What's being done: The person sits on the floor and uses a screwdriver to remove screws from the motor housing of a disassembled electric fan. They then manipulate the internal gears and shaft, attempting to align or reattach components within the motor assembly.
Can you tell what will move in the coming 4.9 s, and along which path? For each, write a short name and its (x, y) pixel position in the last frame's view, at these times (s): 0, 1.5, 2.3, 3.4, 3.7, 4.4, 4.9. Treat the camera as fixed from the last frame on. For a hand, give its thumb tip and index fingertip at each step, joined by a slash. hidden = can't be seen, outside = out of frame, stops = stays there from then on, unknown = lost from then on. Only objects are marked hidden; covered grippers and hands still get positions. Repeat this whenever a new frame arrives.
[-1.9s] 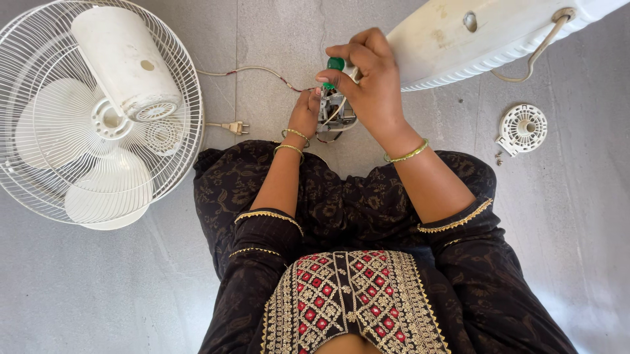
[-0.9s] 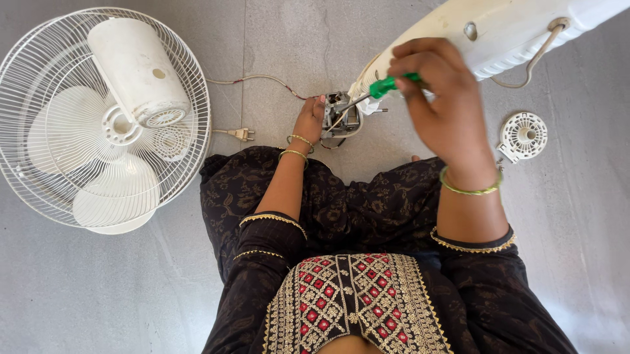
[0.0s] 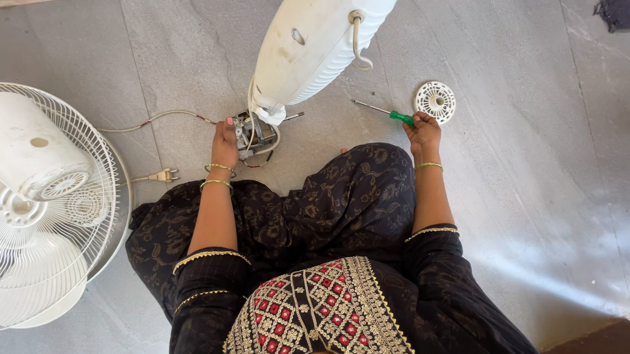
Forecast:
green-handled screwdriver: (388, 112) (365, 125) (358, 123) stops
metal fan motor: (254, 133) (252, 133) (249, 133) (250, 148) (248, 148) (252, 133) (250, 133)
right hand: (417, 117)/(418, 113) (374, 145)/(380, 130) (349, 81)/(352, 77) (238, 133)/(241, 129) (238, 131)/(243, 130) (305, 147)/(308, 145) (385, 87)/(382, 84)

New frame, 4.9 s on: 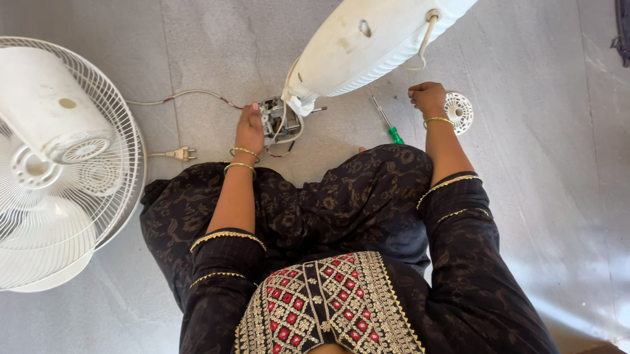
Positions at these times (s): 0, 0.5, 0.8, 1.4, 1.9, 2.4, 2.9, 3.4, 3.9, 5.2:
white fan stand column: (369, 39) (369, 39) (338, 38) (328, 31) (345, 30) (354, 26) (357, 26) (359, 25) (362, 25) (366, 27)
left hand: (255, 105)/(258, 116) (252, 105)/(256, 117) (250, 109)/(254, 119) (249, 109)/(254, 118) (253, 122)/(250, 107) (257, 119)/(256, 113) (254, 114)/(254, 108) (249, 115)/(245, 101) (248, 115)/(245, 112) (259, 119)/(247, 97)
right hand: (413, 94)/(411, 92) (422, 63)/(424, 56) (381, 38)/outside (303, 68)/(341, 25) (308, 72)/(344, 29) (312, 75)/(346, 32) (313, 75)/(347, 33) (316, 75)/(350, 32) (317, 73)/(350, 31) (319, 81)/(349, 38)

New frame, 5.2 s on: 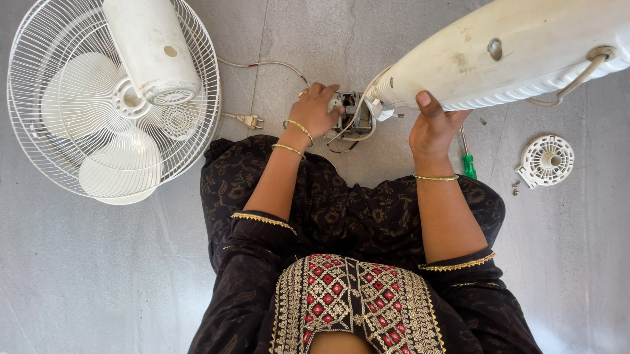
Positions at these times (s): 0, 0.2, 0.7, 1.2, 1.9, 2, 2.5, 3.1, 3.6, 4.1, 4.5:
small white plastic gear: (336, 101) (337, 103) (340, 108) (341, 97) (329, 85) (328, 80) (319, 80) (325, 78) (319, 84) (327, 81) (329, 79)
left hand: (338, 112)/(333, 88) (338, 122)/(336, 100) (342, 121)/(337, 101) (349, 104)/(349, 79) (309, 81)/(342, 66) (315, 88)/(336, 64) (325, 88)/(324, 64) (326, 84)/(326, 56) (329, 88)/(315, 77) (329, 84)/(326, 65) (326, 86)/(324, 60)

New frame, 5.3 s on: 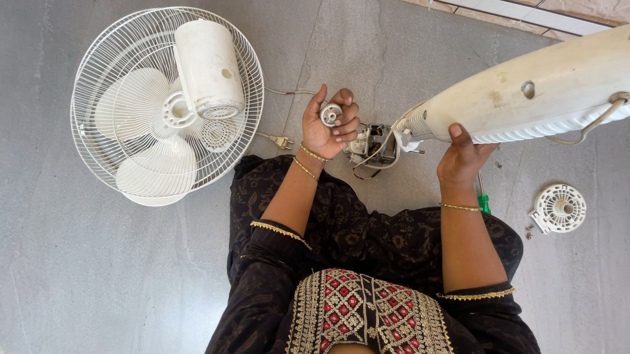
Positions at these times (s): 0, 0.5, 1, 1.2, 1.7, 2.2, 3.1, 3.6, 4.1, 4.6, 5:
small white plastic gear: (332, 115) (348, 113) (354, 123) (357, 129) (359, 134) (359, 134) (361, 133) (359, 133) (361, 134) (371, 125) (336, 102)
left hand: (322, 87)/(344, 106) (355, 97)/(353, 101) (352, 117)/(361, 112) (353, 127)/(361, 119) (357, 133)/(364, 123) (357, 131)/(363, 125) (357, 135)/(358, 125) (356, 135)/(355, 127) (357, 134)/(358, 130) (364, 124)/(371, 122) (332, 101)/(344, 106)

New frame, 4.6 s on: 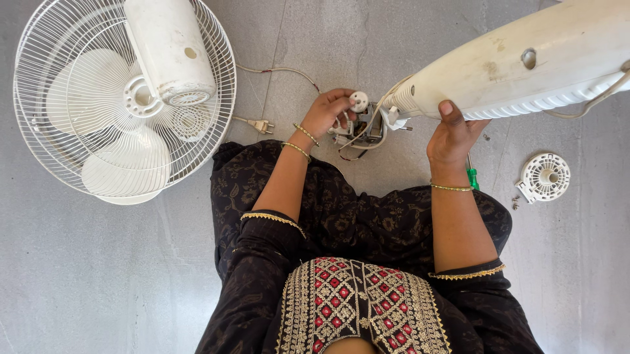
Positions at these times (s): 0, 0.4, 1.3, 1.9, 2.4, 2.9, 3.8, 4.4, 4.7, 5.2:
white fan stand column: (527, 67) (532, 62) (506, 33) (466, 18) (471, 19) (472, 20) (462, 25) (471, 30) (501, 37) (502, 45)
small white plastic gear: (358, 101) (319, 79) (356, 98) (348, 89) (338, 81) (345, 83) (341, 102) (340, 105) (340, 89) (341, 88)
left hand: (351, 101)/(358, 98) (316, 77)/(329, 82) (351, 91)/(360, 101) (342, 84)/(356, 87) (329, 79)/(342, 77) (339, 78)/(337, 88) (348, 107)/(344, 104) (345, 107)/(350, 104) (350, 90)/(348, 84) (339, 84)/(338, 84)
right hand: (445, 104)/(485, 72) (450, 104)/(490, 71) (496, 94)/(467, 58) (381, 91)/(415, 57) (393, 80)/(429, 50) (389, 82)/(424, 52) (384, 83)/(419, 53) (387, 84)/(420, 57) (391, 91)/(421, 66) (387, 98)/(403, 78)

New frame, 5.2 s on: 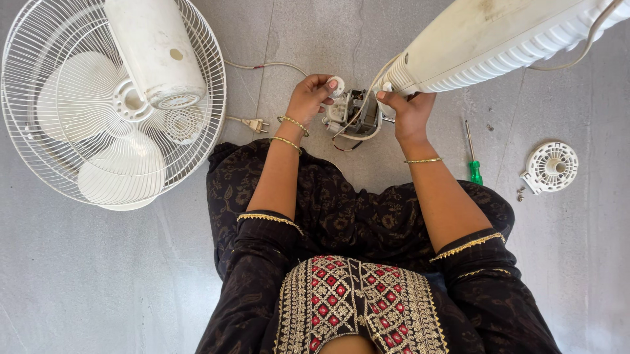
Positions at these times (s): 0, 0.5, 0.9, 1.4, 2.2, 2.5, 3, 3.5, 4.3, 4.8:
white fan stand column: (497, 37) (498, 37) (499, 37) (496, 35) (507, 39) (513, 48) (516, 48) (510, 50) (511, 55) (508, 54)
small white plastic gear: (336, 87) (344, 96) (344, 96) (343, 98) (347, 105) (349, 104) (348, 103) (346, 106) (354, 100) (354, 100)
left hand: (334, 82)/(333, 83) (345, 89)/(342, 92) (346, 92)/(341, 93) (346, 93)/(340, 95) (344, 96)/(348, 94) (347, 101)/(349, 94) (347, 101)/(356, 90) (341, 115)/(351, 96) (329, 104)/(334, 129) (333, 114)/(333, 129)
right hand: (381, 96)/(397, 76) (380, 95)/(397, 73) (380, 95)/(396, 74) (381, 93)/(397, 70) (430, 87)/(432, 61) (446, 84)/(443, 63) (439, 85)/(446, 62) (428, 89)/(436, 64) (453, 79)/(449, 63) (448, 81)/(443, 63)

